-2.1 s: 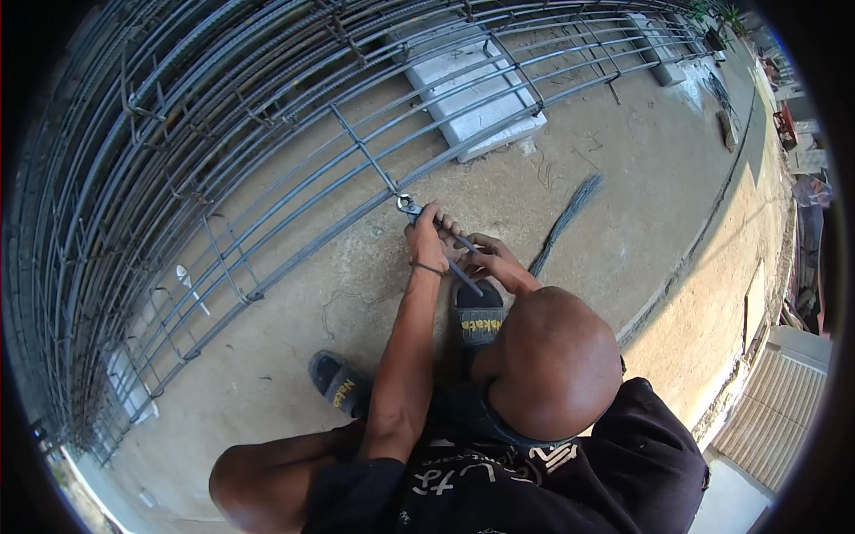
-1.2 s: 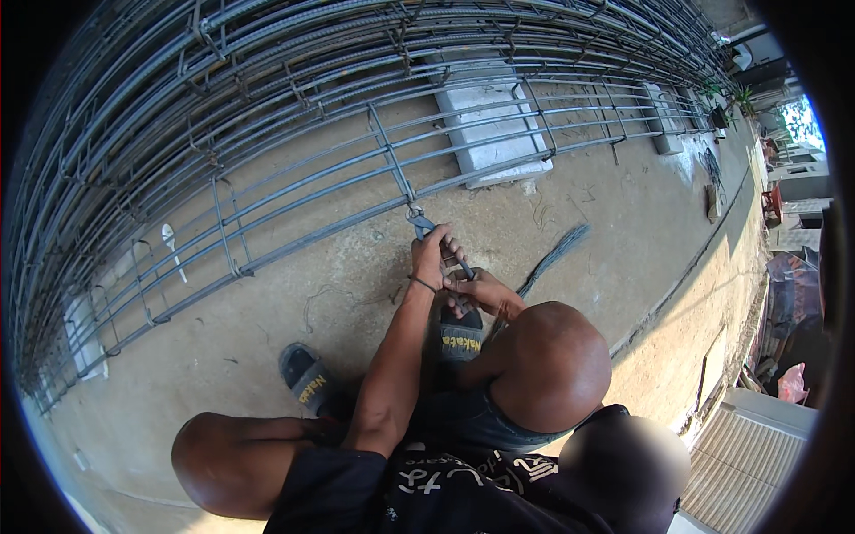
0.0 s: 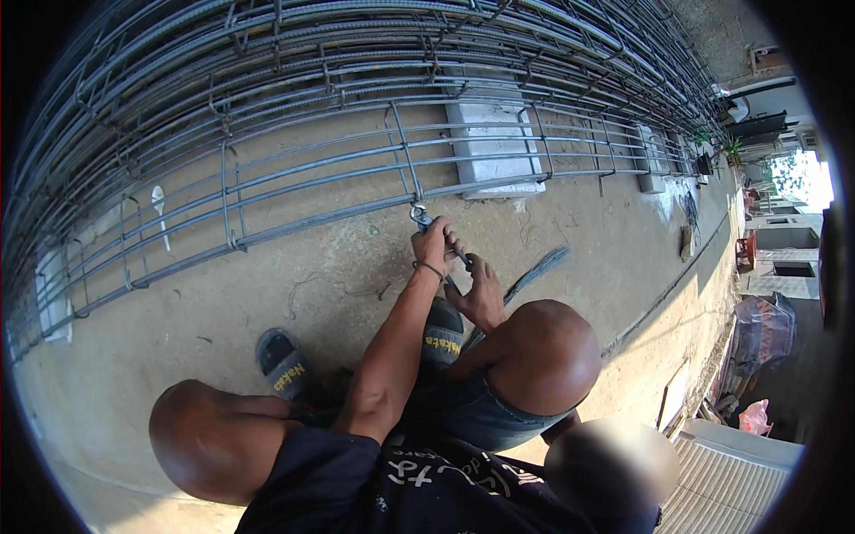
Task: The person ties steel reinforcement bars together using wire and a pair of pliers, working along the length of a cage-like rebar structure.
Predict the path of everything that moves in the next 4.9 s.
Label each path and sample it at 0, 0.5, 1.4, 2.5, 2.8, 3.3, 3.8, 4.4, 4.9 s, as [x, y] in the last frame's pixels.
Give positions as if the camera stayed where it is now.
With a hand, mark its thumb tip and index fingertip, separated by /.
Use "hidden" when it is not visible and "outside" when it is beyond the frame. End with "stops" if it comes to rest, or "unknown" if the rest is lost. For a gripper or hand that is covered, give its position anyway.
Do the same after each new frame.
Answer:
left hand: [448, 218]/[446, 229] [451, 226]/[449, 237] [447, 224]/[449, 233] [450, 214]/[452, 227] [457, 224]/[463, 231] [459, 221]/[464, 233] [451, 222]/[449, 235] [453, 221]/[447, 237] [451, 218]/[448, 230]
right hand: [450, 284]/[471, 257] [435, 286]/[439, 290] [450, 280]/[439, 284] [458, 281]/[472, 263] [466, 274]/[450, 289] [470, 273]/[463, 279] [466, 266]/[461, 270] [466, 265]/[457, 273] [468, 260]/[457, 264]

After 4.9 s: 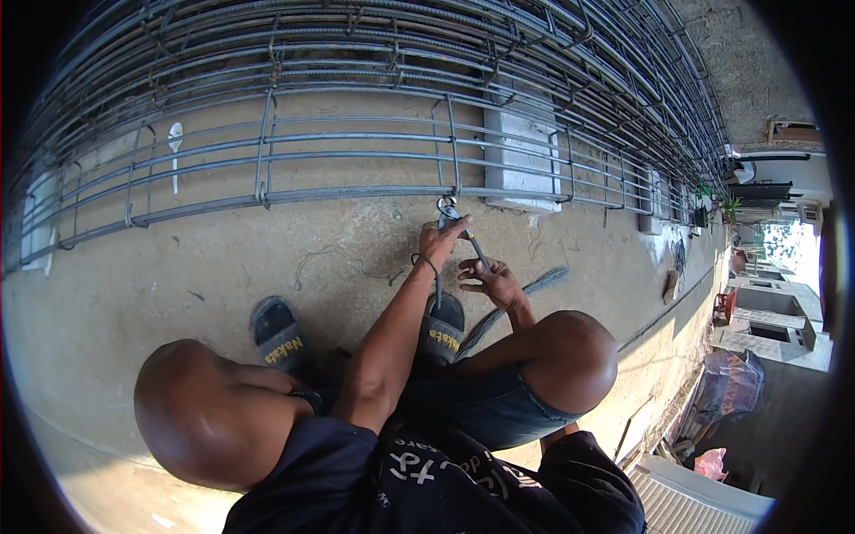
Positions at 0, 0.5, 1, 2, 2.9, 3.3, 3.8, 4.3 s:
long-handled steel pliers: [456, 240] [462, 245] [465, 242] [464, 234] [469, 246] [477, 283] stops
left hand: [470, 219]/[463, 230] [470, 218]/[473, 226] [473, 218]/[469, 226] [463, 209]/[458, 224] [436, 212]/[426, 210] [450, 209]/[441, 200] [449, 199]/[438, 205] [418, 218]/[414, 216]
right hand: [477, 263]/[464, 264] [473, 268]/[466, 268] [467, 285]/[482, 263] [469, 259]/[475, 258] [480, 265]/[479, 249] [502, 298]/[512, 280] [516, 304]/[523, 294] [524, 285]/[528, 296]

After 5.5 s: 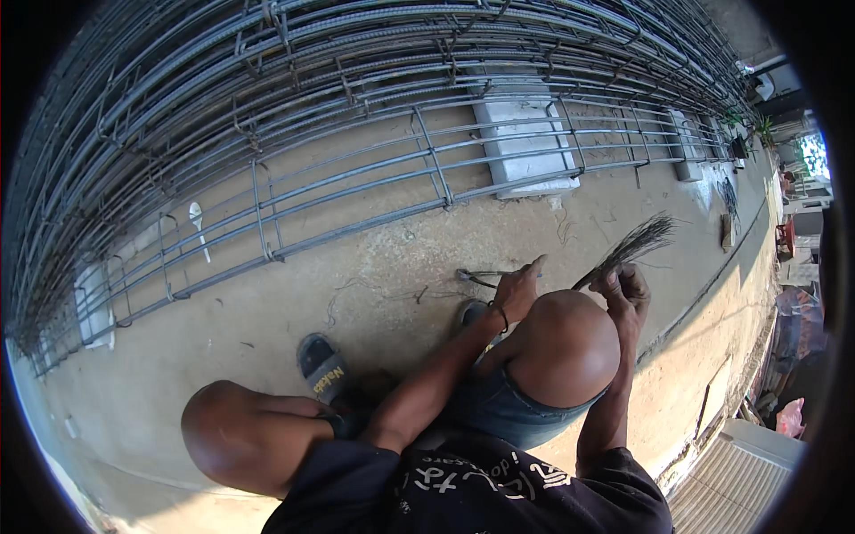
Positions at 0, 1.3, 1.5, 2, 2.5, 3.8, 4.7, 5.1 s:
bundle of tie wires: [592, 276] [558, 291] stops
thin length of tie wire: hidden hidden hidden [417, 137] [435, 132] [422, 136] [400, 134] [379, 163]
left hand: [554, 297]/[546, 255] [308, 162]/[325, 137] [330, 147]/[346, 127] [396, 127]/[414, 118] [429, 136]/[431, 135] [411, 146]/[427, 135] [375, 139]/[406, 124] [385, 158]/[405, 194]
right hand: [609, 271]/[608, 275] [622, 179]/[620, 146] [519, 195]/[499, 170] [418, 141]/[421, 124] [436, 123]/[443, 131] [424, 110]/[426, 76] [413, 118]/[410, 68] [392, 163]/[382, 148]

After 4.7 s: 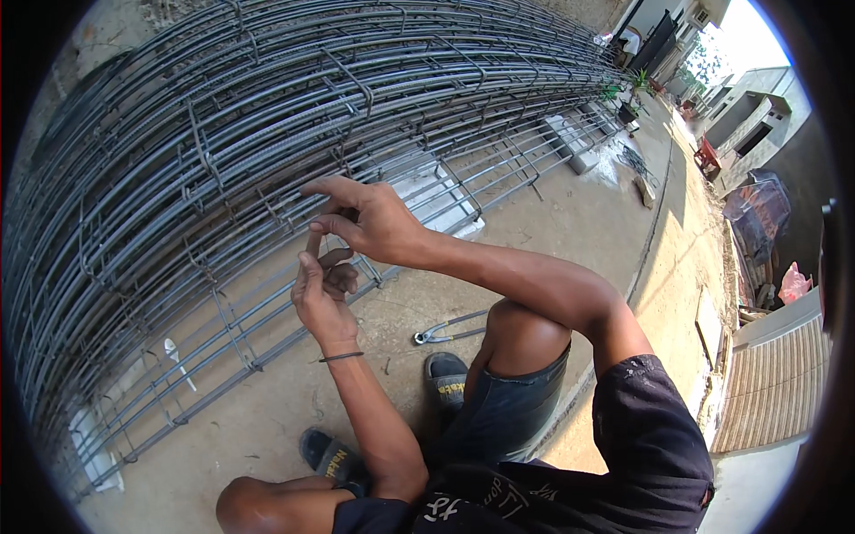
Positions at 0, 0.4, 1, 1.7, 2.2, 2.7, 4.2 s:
thin length of tie wire: [317, 240] [309, 266] [282, 287] [283, 335] [291, 357] [285, 342] [377, 264]
left hand: [301, 249]/[320, 231] [311, 261]/[335, 283] [225, 298]/[245, 279] [174, 380]/[177, 360] [176, 396]/[180, 375] [168, 375]/[184, 355] [380, 264]/[392, 278]
right hand: [321, 226]/[309, 190] [318, 263]/[307, 254] [341, 331]/[309, 274] [389, 300]/[379, 288] [406, 301]/[387, 293] [417, 297]/[410, 291] [388, 257]/[372, 256]

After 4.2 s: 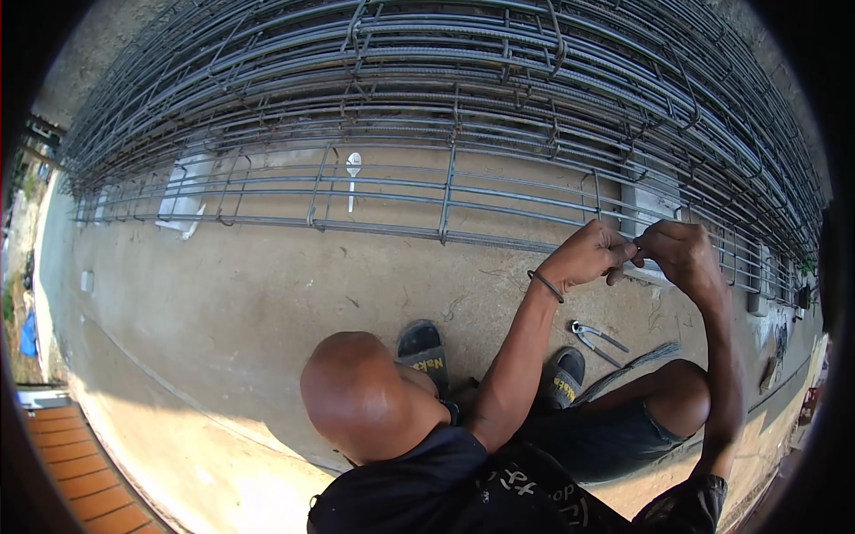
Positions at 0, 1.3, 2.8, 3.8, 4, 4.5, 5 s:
thin length of tie wire: [636, 248] [585, 240] [496, 193] [319, 148] [287, 157] [196, 237] [230, 219]
left hand: [637, 251]/[633, 269] [533, 178]/[554, 177] [469, 144]/[469, 151] [287, 139]/[300, 134] [249, 151]/[260, 149] [172, 244]/[181, 245] [204, 201]/[215, 207]
right hand: [649, 251]/[641, 241] [589, 282]/[587, 293] [521, 212]/[513, 243] [337, 162]/[355, 156] [316, 165]/[334, 163] [216, 238]/[220, 234] [250, 222]/[253, 225]

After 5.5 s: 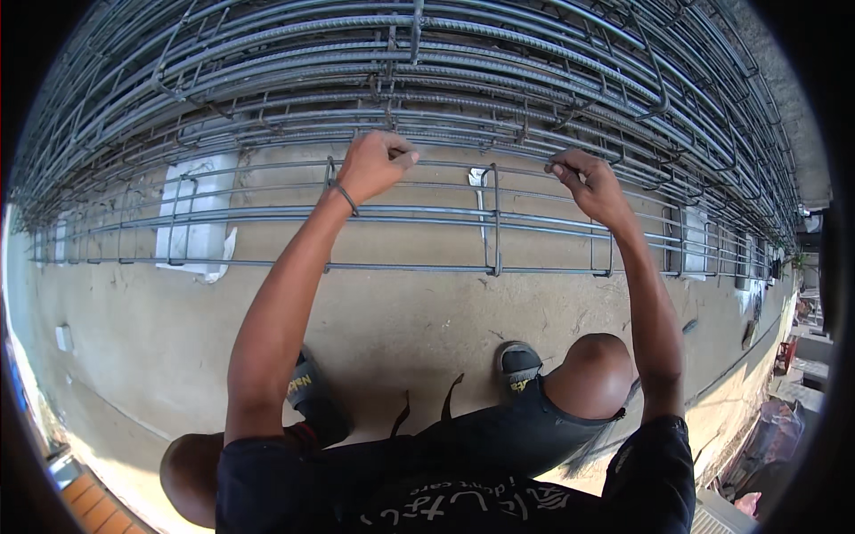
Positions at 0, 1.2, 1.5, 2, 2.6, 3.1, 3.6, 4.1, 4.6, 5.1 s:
thin length of tie wire: [481, 160] [504, 162] [497, 162] [485, 155] [488, 153] [491, 153] [491, 153] [490, 155] [493, 160] [474, 167]
left hand: [413, 156]/[408, 153] [469, 175]/[485, 158] [468, 174]/[478, 160] [465, 168]/[460, 165] [459, 162]/[464, 157] [467, 161]/[472, 156] [462, 161]/[464, 155] [471, 164]/[467, 155] [470, 159]/[468, 155] [469, 155]/[465, 152]
right hand: [556, 167]/[550, 166] [546, 167]/[528, 158] [541, 172]/[520, 161] [519, 165]/[513, 153] [530, 165]/[523, 151] [536, 160]/[527, 148] [532, 158]/[525, 148] [522, 155]/[519, 146] [533, 167]/[545, 158] [479, 177]/[477, 188]

